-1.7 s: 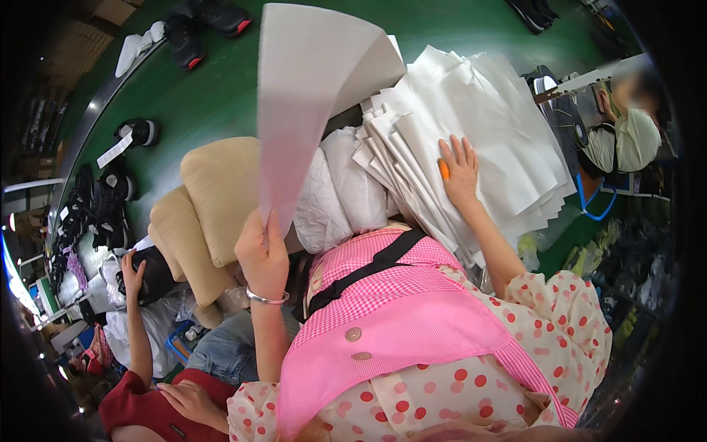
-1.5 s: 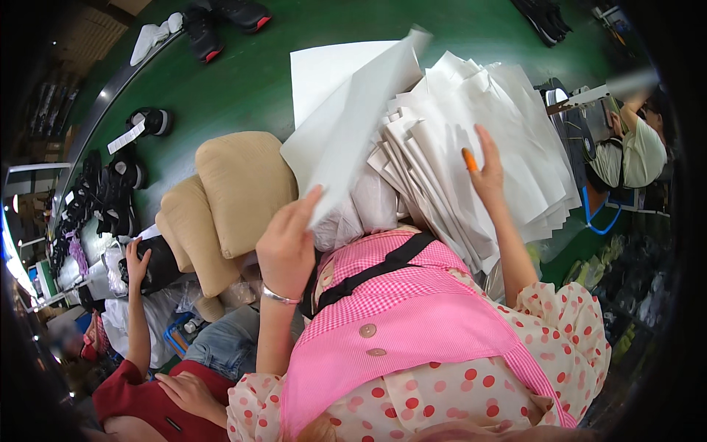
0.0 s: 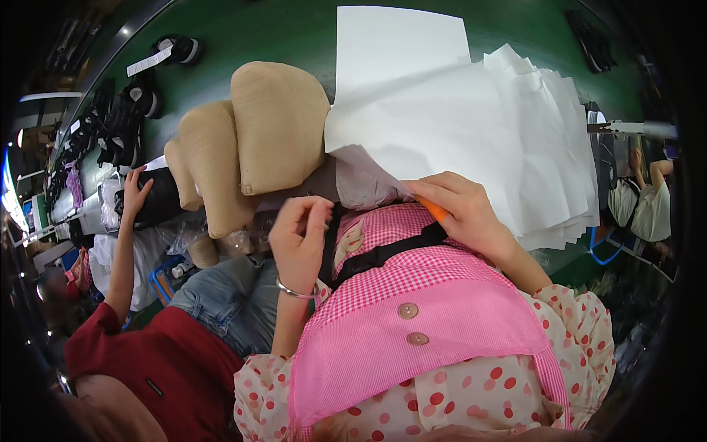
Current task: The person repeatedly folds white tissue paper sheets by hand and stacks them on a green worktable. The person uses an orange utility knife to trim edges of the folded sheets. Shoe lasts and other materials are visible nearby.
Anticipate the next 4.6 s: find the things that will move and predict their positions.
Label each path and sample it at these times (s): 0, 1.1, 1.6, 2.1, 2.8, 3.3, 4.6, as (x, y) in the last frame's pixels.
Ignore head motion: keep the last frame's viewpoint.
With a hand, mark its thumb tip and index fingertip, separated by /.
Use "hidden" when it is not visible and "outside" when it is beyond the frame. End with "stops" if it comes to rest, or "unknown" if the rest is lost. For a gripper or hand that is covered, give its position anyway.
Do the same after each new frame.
white tissue paper sheet: (425, 135) (422, 143) (423, 138) (423, 138) (424, 140) (425, 137) (407, 144)
left hand: (322, 206)/(325, 203) (369, 216)/(376, 209) (362, 205)/(372, 207) (360, 202)/(372, 203) (349, 196)/(346, 179) (373, 202)/(364, 207) (352, 211)/(348, 202)
right hand: (427, 203)/(408, 185) (395, 212)/(377, 196) (397, 211)/(376, 194) (395, 213)/(375, 193) (393, 203)/(386, 199) (392, 204)/(387, 194) (367, 192)/(359, 200)

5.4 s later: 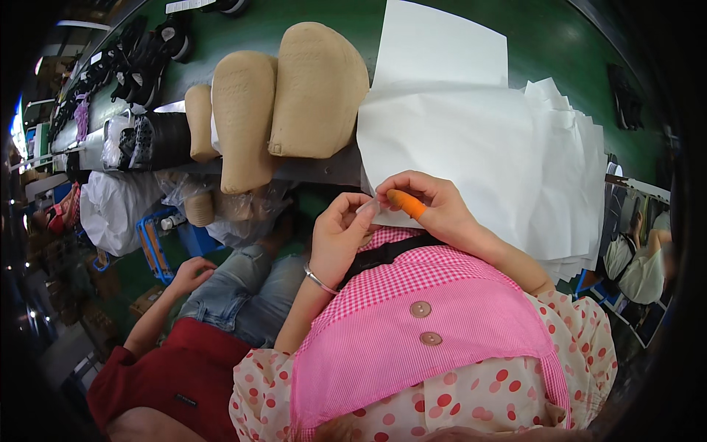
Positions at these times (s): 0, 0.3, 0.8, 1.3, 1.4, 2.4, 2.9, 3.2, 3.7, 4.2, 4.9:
left hand: (371, 208)/(369, 205) (360, 209)/(365, 205) (364, 216)/(370, 226) (343, 160)/(367, 170) (371, 175)/(392, 209) (393, 192)/(395, 204) (396, 191)/(396, 190) (396, 188)/(396, 189) stops
right hand: (393, 198)/(382, 193) (406, 201)/(398, 193) (420, 218)/(414, 210) (446, 207)/(440, 193) (447, 207)/(436, 193) (420, 200)/(409, 181) (408, 187)/(398, 182) (406, 191)/(399, 182) (407, 188)/(401, 179) (407, 187)/(402, 175) (415, 191)/(407, 182)

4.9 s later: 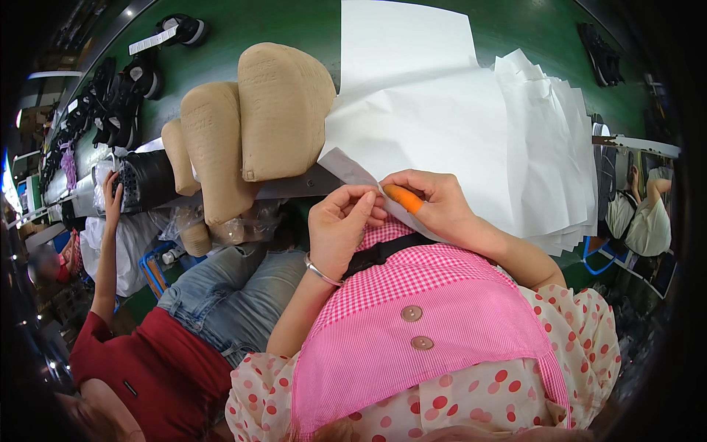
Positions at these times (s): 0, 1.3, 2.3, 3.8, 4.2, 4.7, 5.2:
left hand: (369, 195)/(375, 191) (373, 200)/(376, 199) (375, 199)/(378, 199) (374, 198)/(380, 202) (373, 200)/(378, 203) (374, 201)/(379, 204) (376, 201)/(384, 209)
right hand: (391, 195)/(383, 187) (389, 196)/(385, 188) (399, 204)/(389, 192) (400, 208)/(391, 197) (400, 208)/(392, 197) (405, 210)/(392, 197) (398, 204)/(394, 194)

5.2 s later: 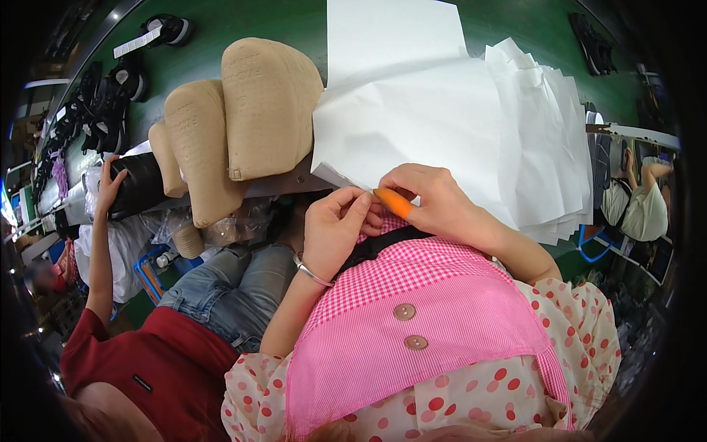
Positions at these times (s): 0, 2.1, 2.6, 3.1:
white tissue paper sheet: (411, 128) (411, 126) (386, 165) (400, 134)
white tissue paper sheet: hidden hidden (457, 112) (522, 82)
left hand: (369, 196)/(377, 203) (358, 188)/(363, 197) (300, 206)/(307, 198) (264, 209)/(270, 200)
right hand: (392, 198)/(387, 188) (382, 185)/(378, 181) (510, 86)/(501, 79) (554, 99)/(547, 93)

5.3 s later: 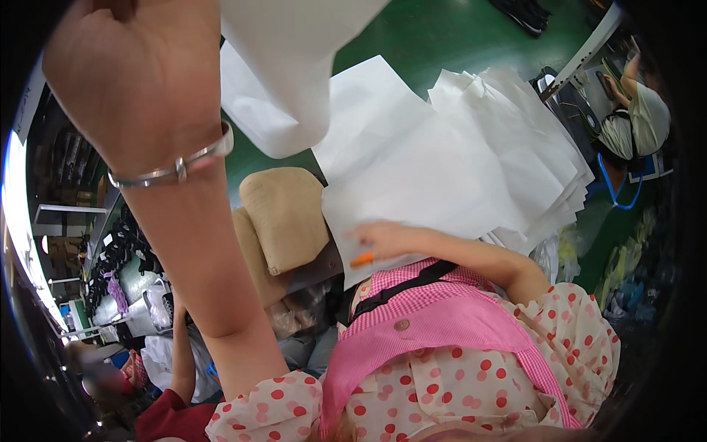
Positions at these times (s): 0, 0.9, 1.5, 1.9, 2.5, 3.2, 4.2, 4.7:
white tissue paper sheet: hidden (298, 166) (389, 180) (316, 188) (330, 173) (311, 113) (407, 177) (493, 115)
right hand: (353, 259)/(347, 234) (458, 179)/(445, 175) (501, 185)/(487, 179) (496, 147)/(484, 139) (501, 114)/(488, 102) (494, 3)/(483, 3) (502, 191)/(503, 196) (605, 135)/(596, 123)

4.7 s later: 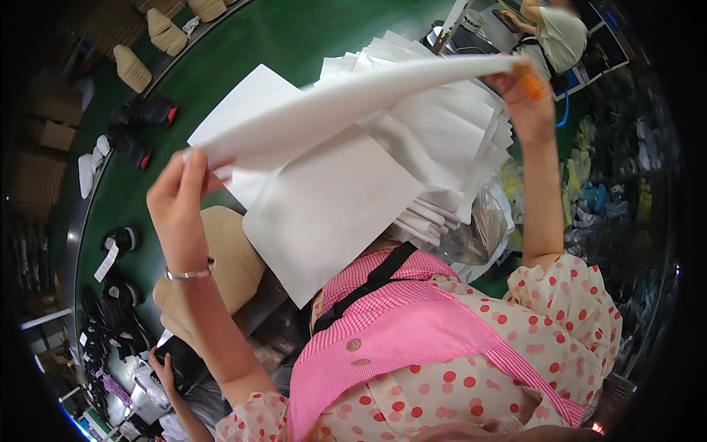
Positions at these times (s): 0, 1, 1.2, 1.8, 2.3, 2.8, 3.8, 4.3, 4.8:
white tissue paper sheet: (353, 99) (440, 127) (423, 132) (411, 115) (405, 139) stops
white tissue paper sheet: (329, 210) (329, 210) (329, 210) (329, 210) (316, 202) (311, 186) (288, 220) (268, 247) (268, 244)
left hand: (196, 158)/(209, 150) (343, 141)/(348, 145) (341, 148)/(346, 152) (348, 227)/(336, 191) (329, 282)/(321, 255) (270, 280)/(270, 256) (288, 295)/(279, 286) (250, 259)/(239, 249) (256, 248)/(258, 263)
right hand: (527, 73)/(513, 63) (494, 231)/(492, 227) (492, 214)/(490, 207) (391, 172)/(387, 147) (391, 171)/(390, 150) (393, 152)/(395, 137) (358, 115)/(338, 104) (271, 215)/(259, 211) (278, 231)/(269, 229)

